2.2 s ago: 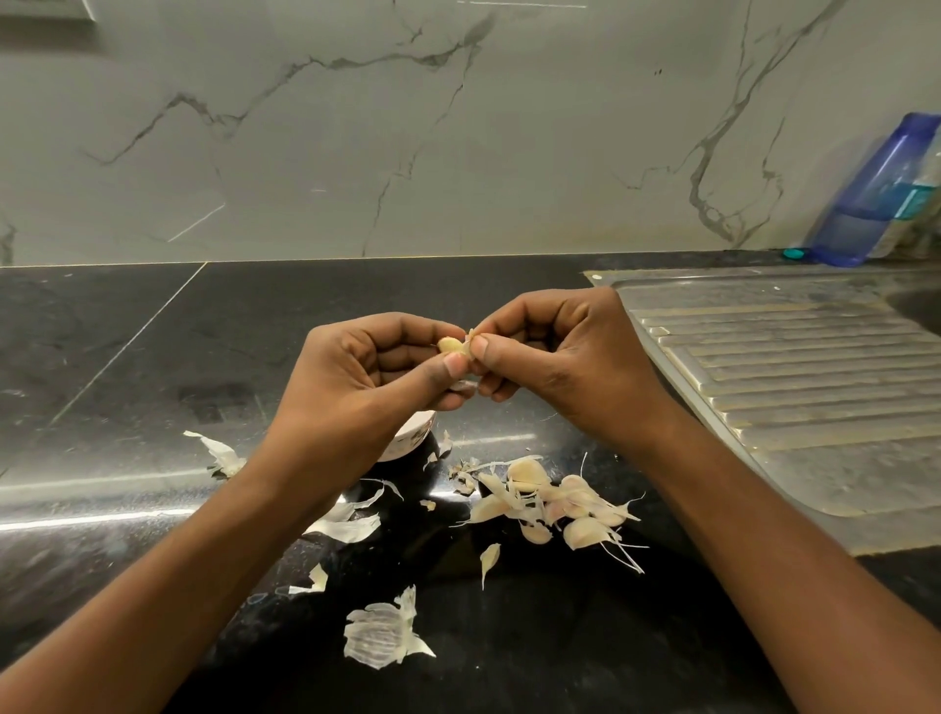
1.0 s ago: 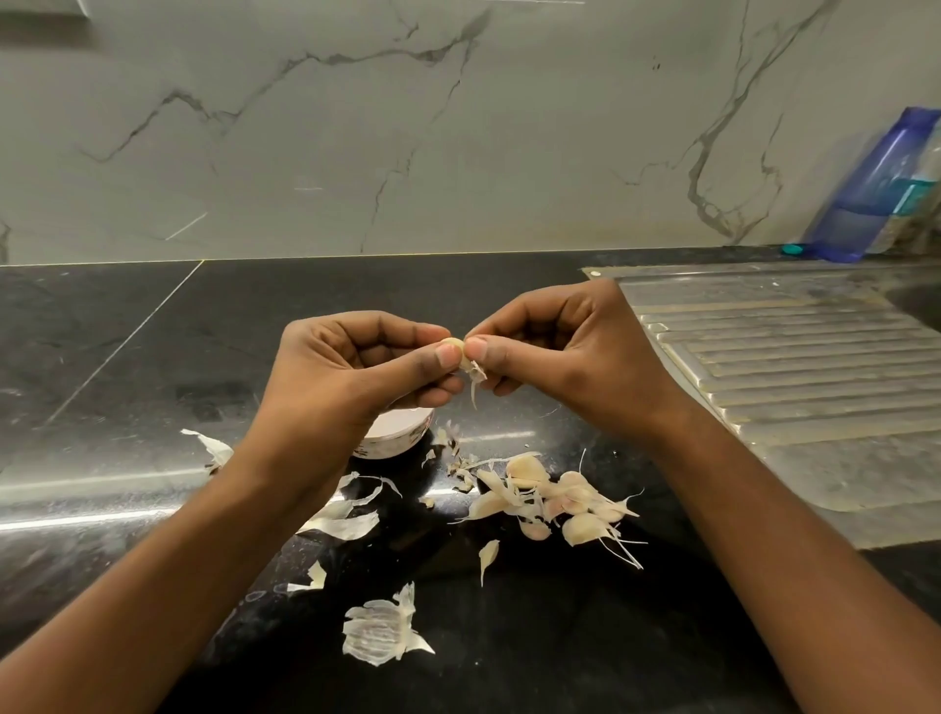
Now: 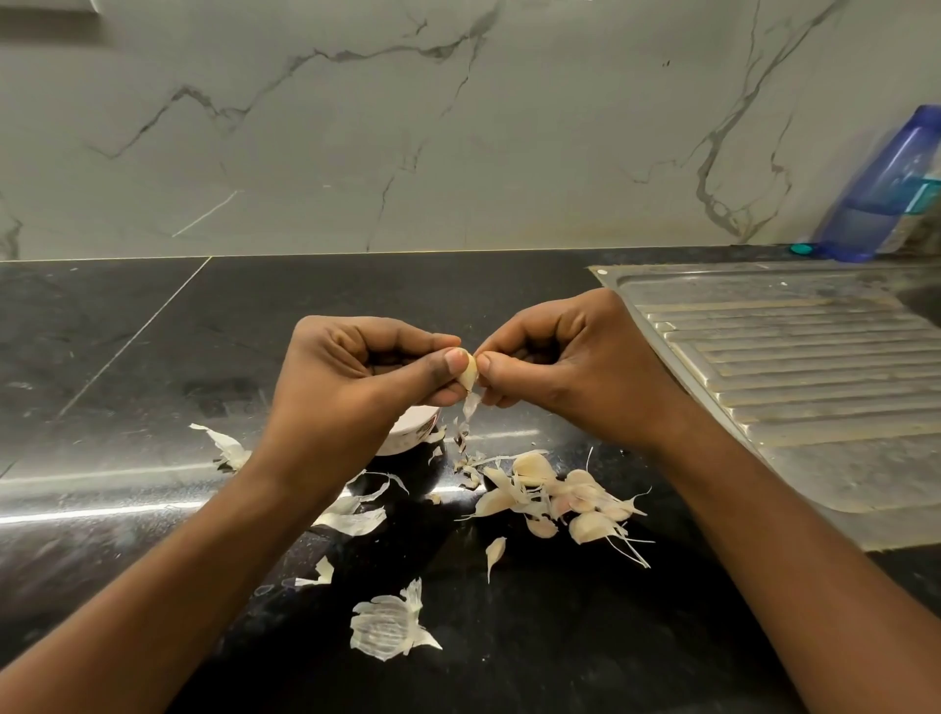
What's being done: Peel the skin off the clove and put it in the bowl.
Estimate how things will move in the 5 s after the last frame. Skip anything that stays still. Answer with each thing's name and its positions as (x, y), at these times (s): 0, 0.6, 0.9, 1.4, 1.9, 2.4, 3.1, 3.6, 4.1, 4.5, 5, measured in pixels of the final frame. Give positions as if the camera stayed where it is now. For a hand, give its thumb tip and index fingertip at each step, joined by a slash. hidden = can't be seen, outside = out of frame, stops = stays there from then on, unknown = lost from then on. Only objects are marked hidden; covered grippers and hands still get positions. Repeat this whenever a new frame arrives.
small yellowish garlic clove: (468, 369) (460, 345) (462, 345) (464, 351) (459, 345) (459, 339) (458, 334) (454, 332) (460, 354) stops
left hand: (454, 365)/(454, 344) (438, 352)/(447, 325) (440, 351)/(447, 324) (448, 355)/(442, 335) (448, 351)/(441, 330) (448, 351)/(440, 329) (438, 345)/(437, 321) (428, 338)/(437, 316) (444, 355)/(445, 332) (436, 352)/(441, 329) (436, 350)/(440, 328)
right hand: (484, 361)/(485, 363) (497, 342)/(499, 348) (500, 352)/(486, 346) (489, 354)/(481, 345) (489, 352)/(479, 341) (482, 354)/(475, 340) (493, 343)/(481, 338) (500, 354)/(488, 341) (486, 360)/(476, 364) (490, 357)/(476, 359) (487, 359)/(478, 356)

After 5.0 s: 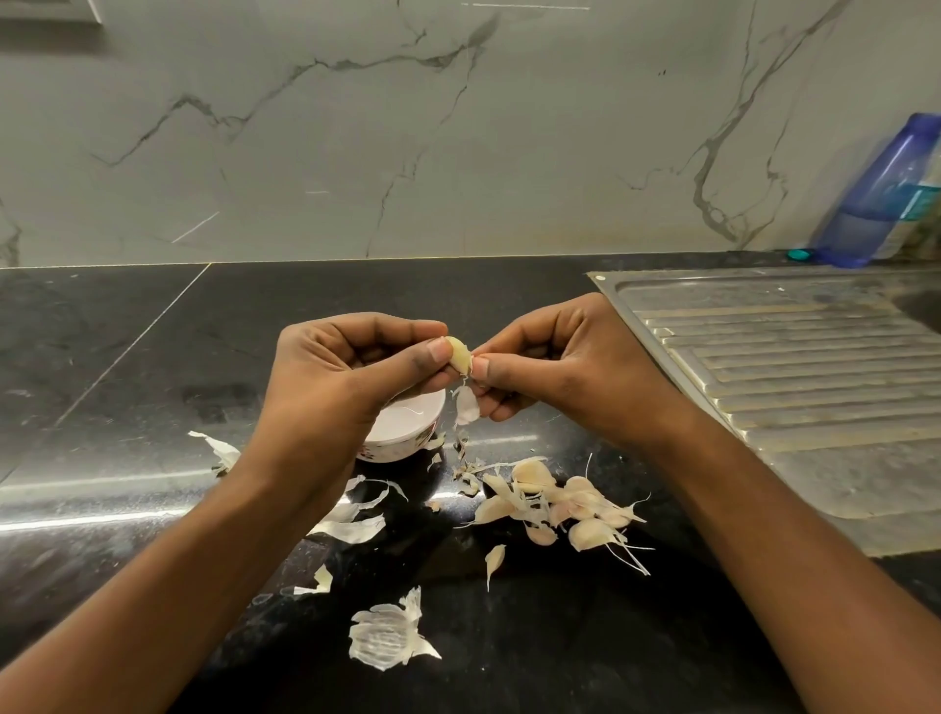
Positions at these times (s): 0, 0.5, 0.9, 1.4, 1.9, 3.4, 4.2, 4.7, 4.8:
left hand: (435, 357)/(439, 335) (439, 343)/(447, 332) (441, 362)/(447, 334) (437, 356)/(448, 305) (442, 354)/(443, 305) (438, 356)/(456, 332) (468, 392)/(465, 343) stops
right hand: (486, 366)/(477, 363) (491, 356)/(488, 355) (498, 345)/(489, 349) (505, 331)/(495, 339) (499, 342)/(490, 332) (500, 351)/(503, 344) (489, 364)/(483, 365) (493, 359)/(485, 362) (492, 356)/(485, 360)

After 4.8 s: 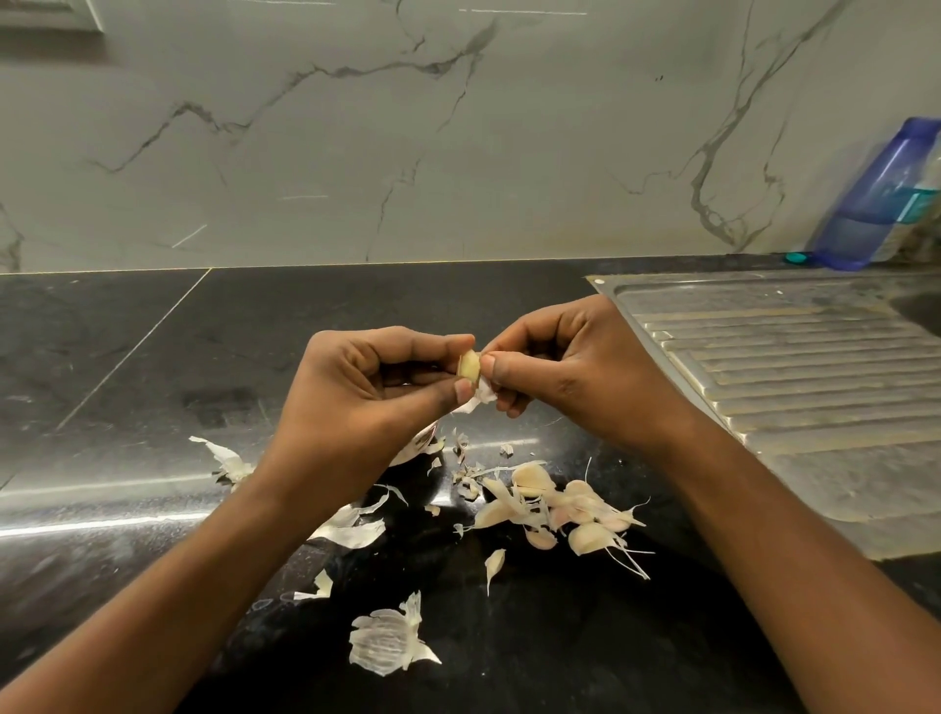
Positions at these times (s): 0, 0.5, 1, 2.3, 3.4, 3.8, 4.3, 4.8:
small yellowish garlic clove: (469, 368) (454, 357) (452, 349) (354, 378) hidden hidden hidden hidden
garlic clove with long thin stem: (532, 480) (532, 480) (532, 480) (532, 480) (520, 431) (518, 407) (518, 385) (517, 385)
left hand: (466, 391)/(466, 343) (439, 374)/(450, 328) (439, 366)/(444, 326) (359, 401)/(353, 364) (470, 374)/(469, 367) (494, 427)/(497, 408) (486, 414)/(490, 413) (457, 397)/(480, 417)
right hand: (491, 361)/(485, 365) (497, 356)/(496, 353) (478, 376)/(475, 371) (497, 418)/(499, 420) (514, 432)/(518, 422) (522, 420)/(504, 403) (529, 399)/(507, 371) (519, 394)/(500, 380)

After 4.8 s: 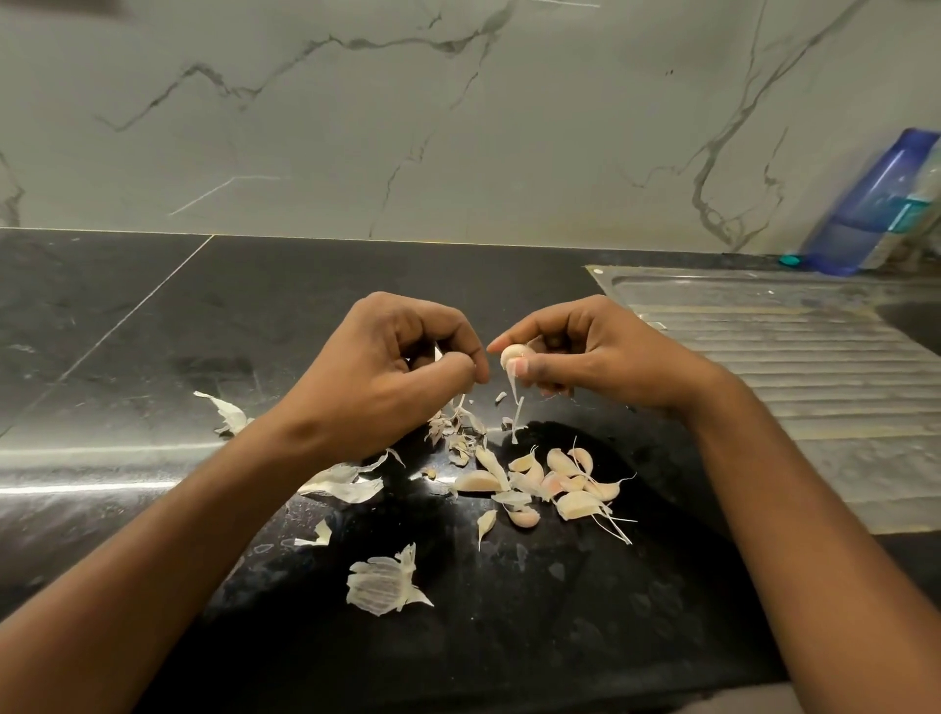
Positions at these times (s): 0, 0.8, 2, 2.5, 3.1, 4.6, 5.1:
garlic clove with long thin stem: (516, 358) (504, 328) (473, 320) (475, 333) (478, 336) (469, 340) (464, 337)
left hand: (460, 361)/(481, 381) (485, 355)/(484, 347) (468, 340)/(463, 308) (474, 352)/(467, 321) (472, 349)/(468, 320) (463, 353)/(457, 327) (459, 350)/(455, 324)
right hand: (518, 366)/(500, 353) (514, 344)/(497, 315) (494, 328)/(483, 313) (490, 335)/(481, 327) (490, 336)/(482, 325) (494, 346)/(485, 341) (514, 373)/(491, 342)

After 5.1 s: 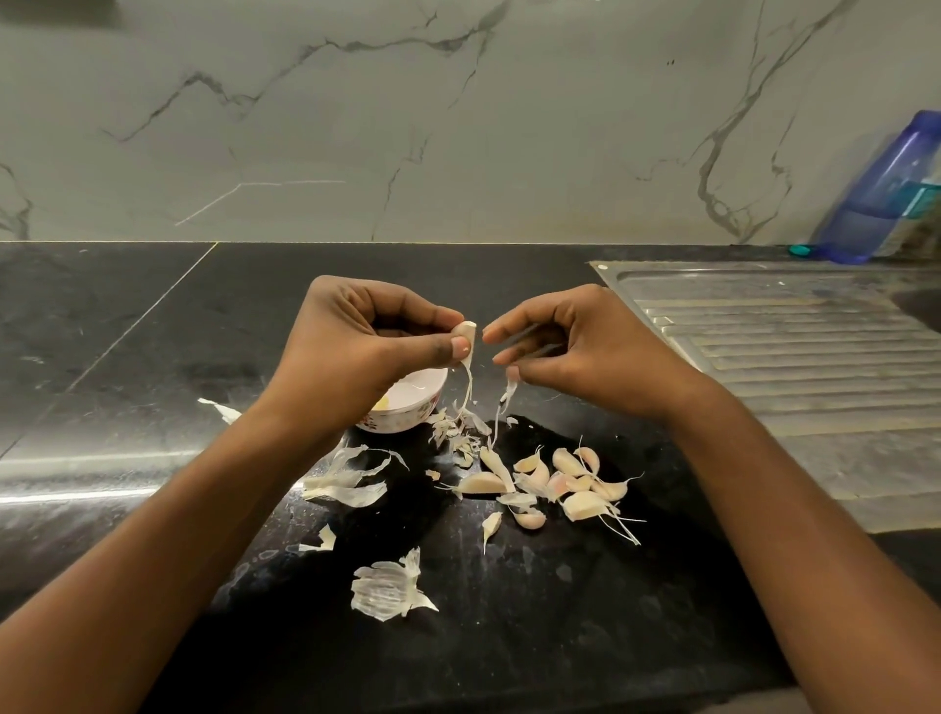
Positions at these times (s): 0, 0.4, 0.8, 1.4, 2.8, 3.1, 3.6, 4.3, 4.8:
right hand: (517, 372)/(493, 342) (538, 356)/(506, 367) (528, 351)/(514, 350) (496, 358)/(490, 367) (501, 355)/(490, 342) (495, 351)/(487, 347) (478, 343)/(476, 343) (486, 339)/(485, 340) (484, 329)/(482, 337)

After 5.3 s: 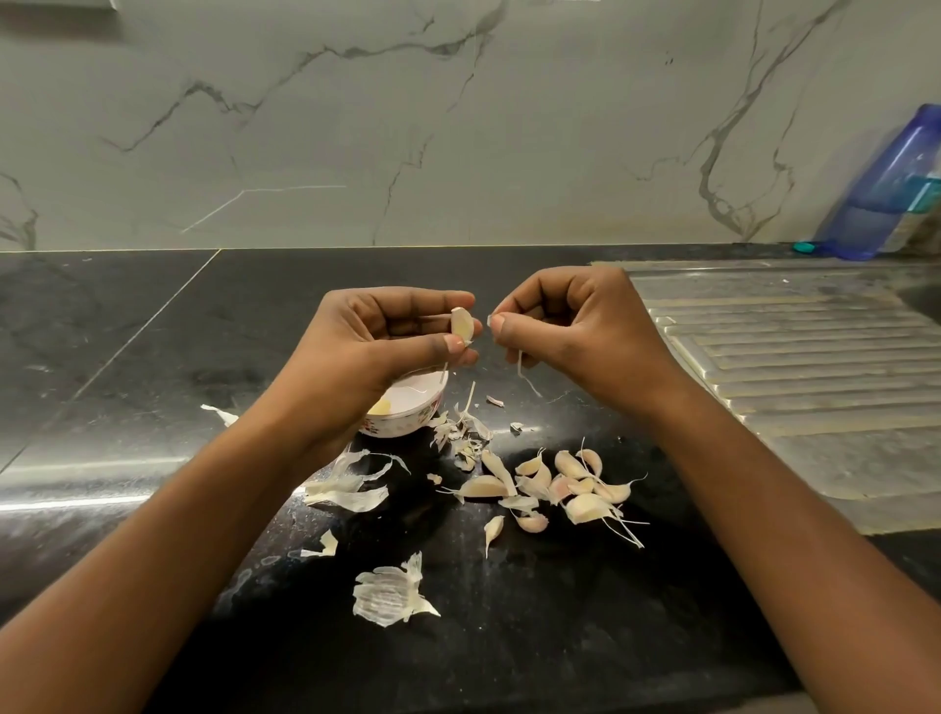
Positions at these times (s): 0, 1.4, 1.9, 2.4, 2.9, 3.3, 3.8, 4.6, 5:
left hand: (455, 349)/(465, 304) (464, 361)/(457, 329) (465, 353)/(456, 327) (468, 358)/(462, 319) (460, 355)/(460, 318) (463, 357)/(463, 316) (447, 332)/(454, 301) (466, 339)/(458, 315) (464, 331)/(457, 309)
right hand: (500, 322)/(504, 326) (479, 344)/(478, 346) (481, 342)/(475, 342) (494, 327)/(493, 327) (494, 341)/(487, 316) (493, 325)/(488, 320) (503, 338)/(502, 329) (486, 339)/(483, 346) (498, 341)/(485, 339)

